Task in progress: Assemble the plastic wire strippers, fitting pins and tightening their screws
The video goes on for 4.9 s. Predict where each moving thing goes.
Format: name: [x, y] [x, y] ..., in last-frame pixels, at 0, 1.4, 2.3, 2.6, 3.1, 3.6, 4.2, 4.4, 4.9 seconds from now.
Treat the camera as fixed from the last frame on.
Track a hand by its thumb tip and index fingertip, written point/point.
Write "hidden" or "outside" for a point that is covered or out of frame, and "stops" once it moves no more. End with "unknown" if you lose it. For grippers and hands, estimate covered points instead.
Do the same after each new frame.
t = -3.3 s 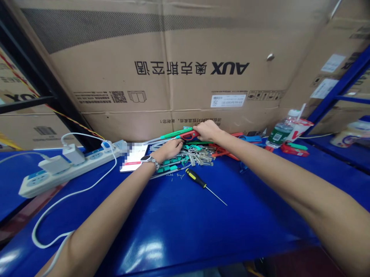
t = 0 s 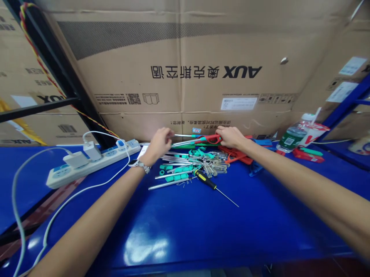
bunch of red and green tools with metal tubes: [203, 141] [213, 135] [198, 141] [198, 140] [197, 141] stops
right hand: [223, 139]/[219, 137] [227, 138]/[223, 135] [208, 144]/[209, 138] [201, 143]/[205, 134] [209, 140]/[207, 138] [213, 148]/[212, 145] [213, 144]/[211, 142] [208, 152]/[206, 152] [213, 165]/[211, 167]

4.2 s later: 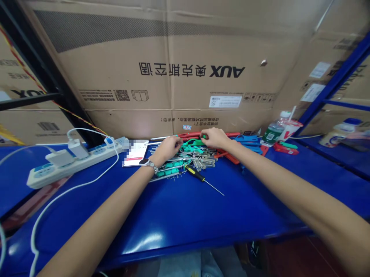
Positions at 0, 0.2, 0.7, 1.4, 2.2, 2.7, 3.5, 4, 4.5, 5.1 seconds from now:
green plastic handle shell with trigger guard: hidden hidden [203, 143] [209, 139] [187, 182] [171, 202] [180, 206] stops
green plastic handle cover half: hidden hidden [203, 141] [209, 136] [187, 177] [173, 193] [176, 182] [176, 175] [189, 147] [192, 150]
left hand: [180, 144]/[182, 147] [177, 152]/[178, 154] [179, 169]/[179, 170] [200, 135]/[202, 137] [185, 179]/[187, 164] [177, 200]/[178, 186] [174, 185]/[176, 174] [165, 181]/[168, 172] [171, 160]/[174, 159] [176, 152]/[179, 150]
right hand: [202, 140]/[200, 139] [196, 147]/[195, 148] [201, 160]/[200, 161] [217, 139]/[216, 136] [194, 180]/[193, 178] [184, 193]/[182, 189] [180, 183]/[180, 178] [198, 177]/[193, 174] [194, 148]/[191, 145] [197, 155]/[193, 151]

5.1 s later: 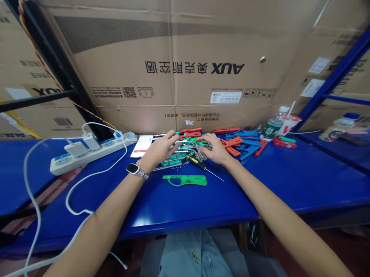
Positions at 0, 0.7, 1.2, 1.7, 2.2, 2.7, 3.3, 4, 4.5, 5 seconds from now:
metal tube with teal collar and wires: [175, 142] [171, 137] [170, 137] [168, 163] [167, 168] [166, 174] [161, 178] [156, 183] [155, 180] [151, 182]
left hand: [179, 144]/[181, 142] [171, 138]/[173, 135] [173, 141]/[174, 139] [173, 159]/[160, 174] [172, 165]/[159, 180] [170, 179]/[167, 178] [182, 184]/[183, 182] [185, 184]/[185, 186] [183, 180]/[185, 179] [183, 180]/[189, 178]
right hand: [198, 147]/[195, 143] [197, 142]/[197, 141] [202, 138]/[201, 142] [193, 160]/[193, 164] [191, 183]/[190, 181] [190, 181]/[184, 181] [192, 184]/[183, 182] [192, 183]/[188, 184] [191, 182]/[183, 180] [185, 168]/[186, 168]

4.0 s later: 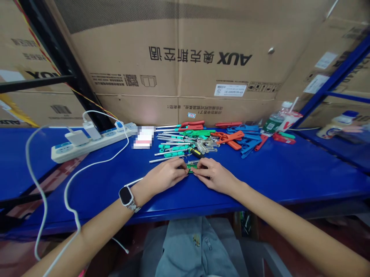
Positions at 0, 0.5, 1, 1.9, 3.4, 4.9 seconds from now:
left hand: [188, 175]/[188, 177] [186, 171]/[187, 170] [186, 170]/[192, 169] [186, 169]/[182, 174] [185, 168]/[190, 162] [185, 166]/[187, 165]
right hand: [195, 174]/[190, 175] [194, 173]/[186, 171] [188, 160]/[188, 160] [193, 166]/[188, 163] [198, 170]/[192, 162] [191, 167]/[189, 159]

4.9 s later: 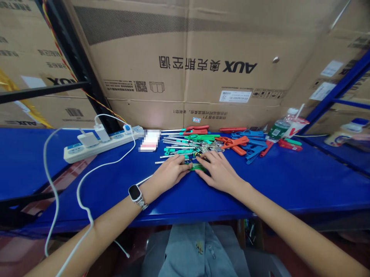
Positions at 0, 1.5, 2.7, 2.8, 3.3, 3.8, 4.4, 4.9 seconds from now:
green plastic handle shell with trigger guard: [194, 167] [190, 168] [187, 169] [188, 169] [188, 169] [191, 173] stops
metal tube with teal collar and wires: [160, 174] [172, 163] [168, 167] [167, 167] stops
left hand: [190, 170]/[192, 168] [175, 164]/[178, 169] [170, 169]/[181, 169] [170, 170]/[181, 169] [171, 170]/[181, 170] [172, 171]/[181, 168] [178, 174]/[183, 171] [177, 174]/[184, 170]
right hand: [196, 170]/[194, 162] [198, 173]/[191, 165] [189, 166]/[187, 170] [189, 166]/[187, 171] [187, 166]/[188, 169] [187, 168]/[187, 170] stops

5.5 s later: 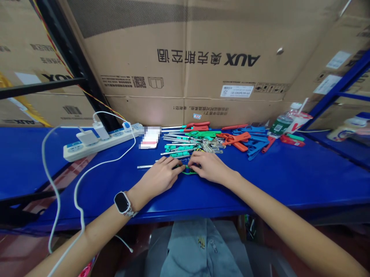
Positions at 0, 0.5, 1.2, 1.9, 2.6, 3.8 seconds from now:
small teal plastic trigger piece: hidden hidden hidden [190, 142] [194, 148] [187, 146]
left hand: [178, 172]/[185, 169] [179, 173]/[185, 170] [188, 174]/[187, 168] [187, 139]/[187, 143] [197, 151]/[196, 149] [190, 141]/[184, 145]
right hand: [191, 166]/[189, 168] [189, 169]/[190, 170] [195, 171]/[191, 169] [195, 150]/[197, 152] [195, 143]/[199, 149] [189, 145]/[191, 141]

